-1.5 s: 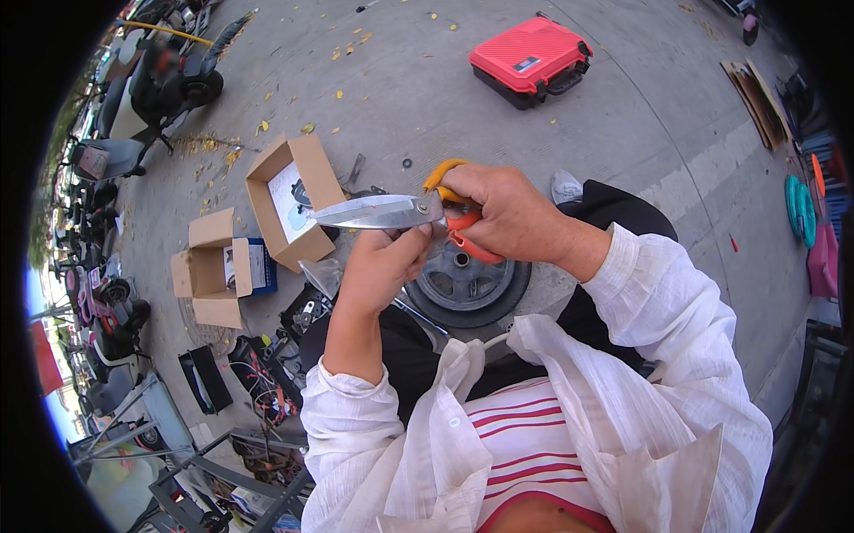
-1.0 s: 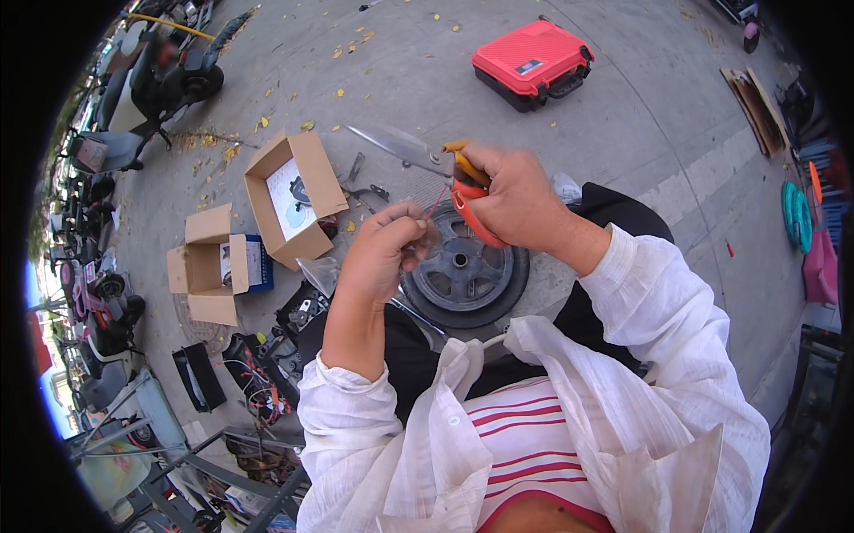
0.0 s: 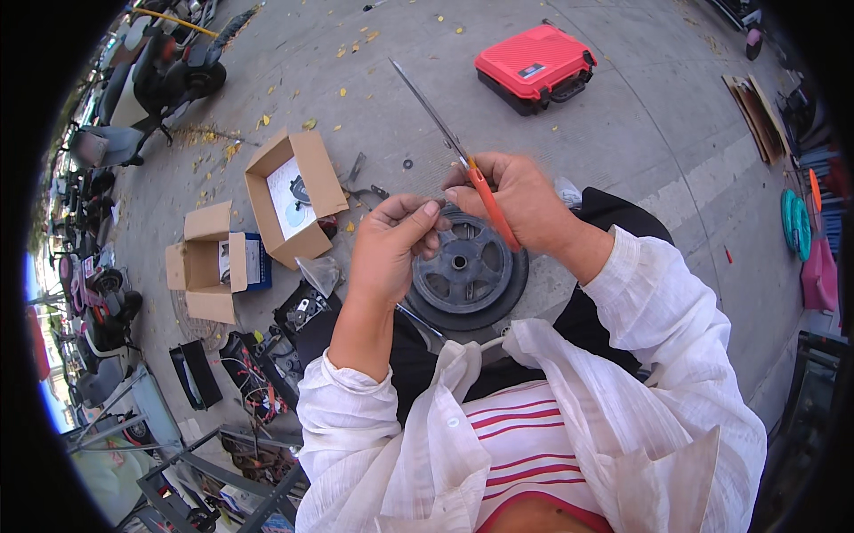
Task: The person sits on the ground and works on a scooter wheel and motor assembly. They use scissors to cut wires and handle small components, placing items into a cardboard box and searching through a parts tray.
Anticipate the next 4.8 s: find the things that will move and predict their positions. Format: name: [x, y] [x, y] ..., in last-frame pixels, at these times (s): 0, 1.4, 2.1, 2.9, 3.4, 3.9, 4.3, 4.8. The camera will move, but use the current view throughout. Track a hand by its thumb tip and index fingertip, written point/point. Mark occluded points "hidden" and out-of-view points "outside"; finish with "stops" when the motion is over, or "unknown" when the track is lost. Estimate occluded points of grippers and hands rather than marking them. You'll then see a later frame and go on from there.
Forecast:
scissors with orange and yellow handles: [464, 160] [451, 172] [441, 178] [462, 185] [449, 206] [455, 209] [452, 211] [449, 208]
short thin wire: [442, 204] [438, 204] [442, 206] [381, 194] hidden hidden hidden hidden
left hand: [430, 204]/[434, 208] [426, 200]/[432, 207] [433, 208]/[439, 215] [370, 193]/[381, 187] [391, 196]/[394, 198] [401, 200]/[401, 196] stops
right hand: [453, 193]/[453, 184] [442, 204]/[448, 198] [451, 205]/[462, 188] [443, 218]/[472, 197] [442, 246]/[475, 208] stops

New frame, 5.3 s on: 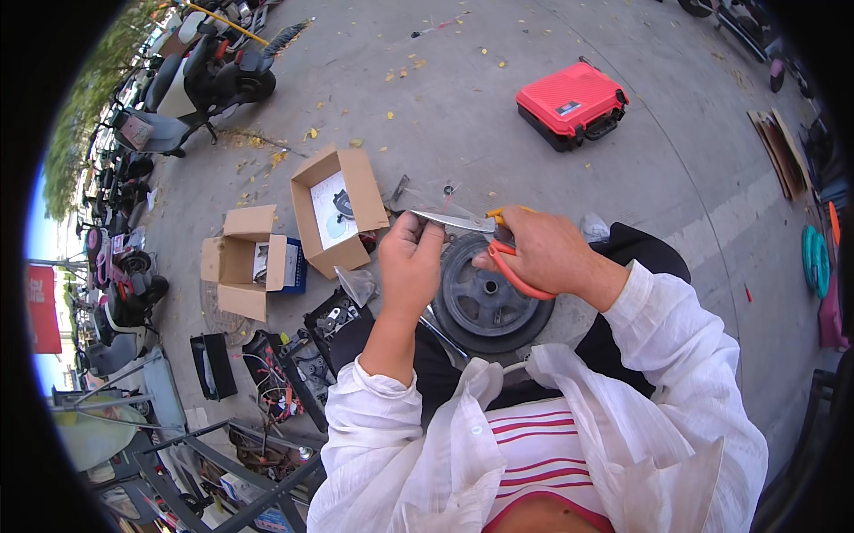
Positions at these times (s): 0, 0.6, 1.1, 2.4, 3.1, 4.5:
scissors with orange and yellow handles: [487, 229] [487, 230] [485, 231] [484, 230] [487, 230] [559, 145]
left hand: [438, 220]/[444, 218] [437, 219]/[444, 217] [438, 221]/[444, 218] [467, 225]/[446, 233] [454, 223]/[431, 249] [453, 232]/[441, 259]
right hand: [478, 263]/[515, 232] [479, 266]/[517, 235] [479, 266]/[515, 235] [476, 267]/[506, 241] [478, 255]/[499, 242] [532, 170]/[537, 165]

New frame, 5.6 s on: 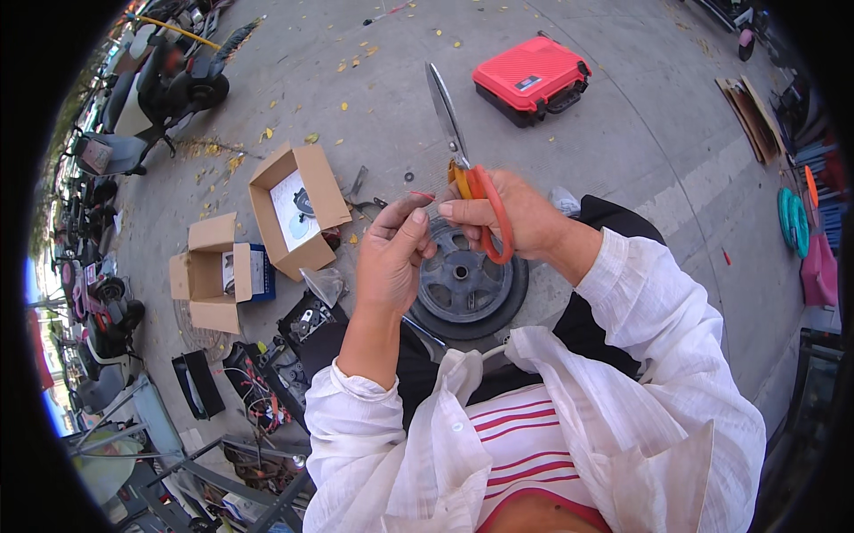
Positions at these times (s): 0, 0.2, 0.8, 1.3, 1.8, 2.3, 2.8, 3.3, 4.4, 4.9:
scissors with orange and yellow handles: [463, 163] [452, 175] [431, 250] [427, 229] [418, 239] [418, 243] [423, 237] [450, 178] [459, 166] [457, 167]
short thin wire: [424, 200] [430, 212] hidden hidden hidden hidden hidden [408, 220] [429, 207] [432, 209]
left hand: [414, 209]/[422, 199] [415, 207]/[423, 201] [435, 216]/[437, 207] [435, 228]/[430, 222] [431, 227]/[428, 216] [435, 225]/[431, 219] [441, 221]/[433, 220] [403, 220]/[404, 216] [406, 214]/[410, 217] [410, 211]/[409, 206]
right hand: [443, 211]/[448, 214] [437, 221]/[443, 226] [455, 238]/[451, 222] [453, 225]/[452, 208] [450, 229]/[449, 212] [446, 231]/[449, 214] [447, 229]/[453, 208] [469, 191]/[476, 169] [447, 194]/[452, 204] [447, 201]/[448, 176]

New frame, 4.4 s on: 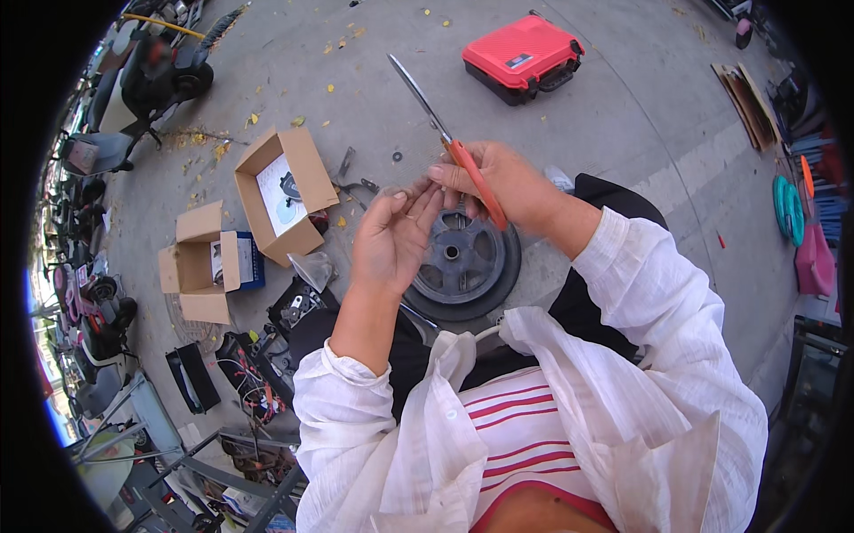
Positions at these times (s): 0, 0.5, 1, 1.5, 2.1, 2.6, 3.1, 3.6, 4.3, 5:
scissors with orange and yellow handles: [448, 141] [445, 142] [440, 164] [446, 151] [450, 143] [443, 154] [430, 166] [432, 171] [439, 171] [445, 171]
short thin wire: [418, 185] [421, 187] [424, 189] [413, 179] [417, 174] [419, 176] [420, 178] [420, 191] [263, 241] [302, 225]
left hand: [393, 193]/[397, 196] [397, 190]/[396, 185] [422, 197]/[415, 192] [398, 184]/[407, 181] [399, 183]/[410, 179] [408, 183]/[417, 178] [411, 182]/[416, 177] [414, 188]/[426, 189] [254, 243]/[267, 245] [298, 227]/[302, 229]
right hand: [436, 171]/[441, 181] [436, 178]/[437, 153] [435, 193]/[442, 191] [433, 185]/[436, 189] [429, 173]/[442, 189] [430, 186]/[439, 199] [425, 199]/[428, 202] [424, 207]/[426, 208] [450, 197]/[459, 183] [393, 185]/[392, 177]

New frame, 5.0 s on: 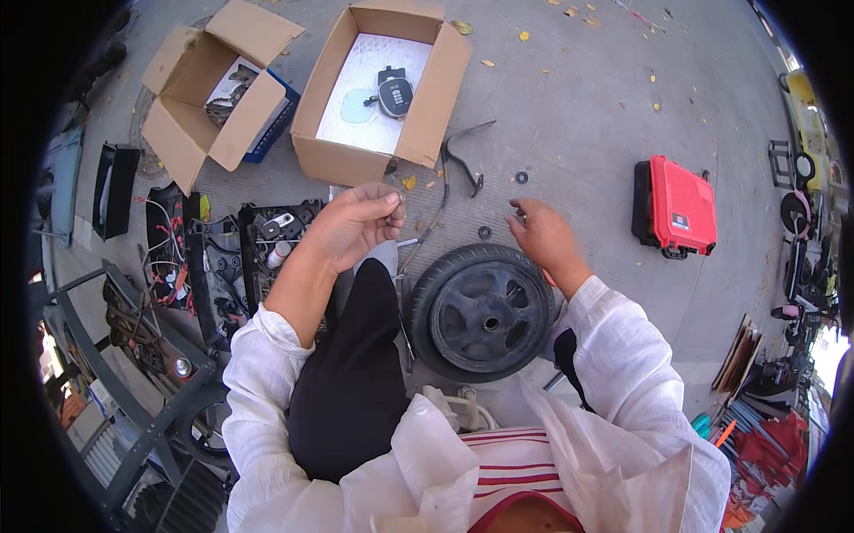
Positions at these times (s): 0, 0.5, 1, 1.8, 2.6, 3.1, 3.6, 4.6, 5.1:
short thin wire: [400, 197] [398, 219] [400, 228] [412, 218] [478, 190] [508, 199] [520, 202] [571, 203] [641, 449]
left hand: [392, 196]/[395, 201] [391, 219]/[394, 217] [394, 228]/[397, 224] [404, 223]/[404, 222] [359, 146]/[359, 140] [359, 131]/[357, 125] [359, 127]/[354, 122] [436, 69]/[434, 68] [638, 445]/[636, 437]
right hand: [514, 227]/[518, 215] [409, 226]/[392, 208] [414, 232]/[406, 222] [420, 224]/[417, 218] [488, 189]/[491, 205] [515, 200]/[510, 212] [531, 202]/[525, 212] [587, 211]/[589, 211] [648, 448]/[662, 454]

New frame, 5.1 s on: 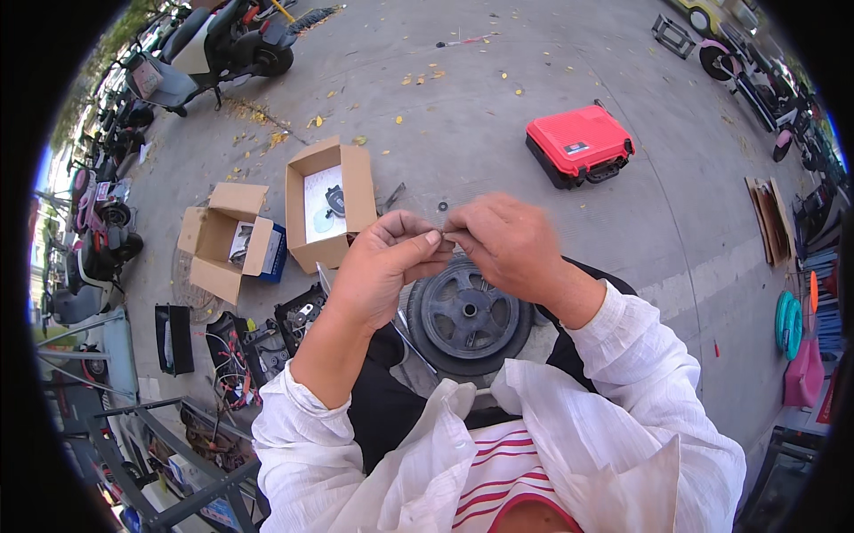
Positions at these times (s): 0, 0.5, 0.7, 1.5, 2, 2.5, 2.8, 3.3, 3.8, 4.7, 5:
short thin wire: [442, 235] [463, 238] [464, 236] [468, 235] [469, 232] [469, 238] [461, 236] [460, 232] [465, 232] [455, 232] [456, 234]
left hand: [431, 231]/[431, 230] [454, 237]/[458, 239] [458, 238]/[461, 240] [456, 237]/[459, 236] [461, 240]/[459, 236] [464, 244]/[457, 237] [455, 239]/[456, 237] [451, 237]/[453, 235] [455, 240]/[453, 237] [446, 237]/[449, 239] [447, 236]/[456, 247]
right hand: [459, 235]/[462, 227] [476, 239]/[483, 228] [472, 241]/[476, 227] [479, 241]/[479, 225] [481, 236]/[483, 240] [478, 242]/[474, 248] [475, 239]/[476, 232] [471, 240]/[474, 228] [472, 231]/[475, 237] [461, 230]/[459, 238] [462, 223]/[451, 227]

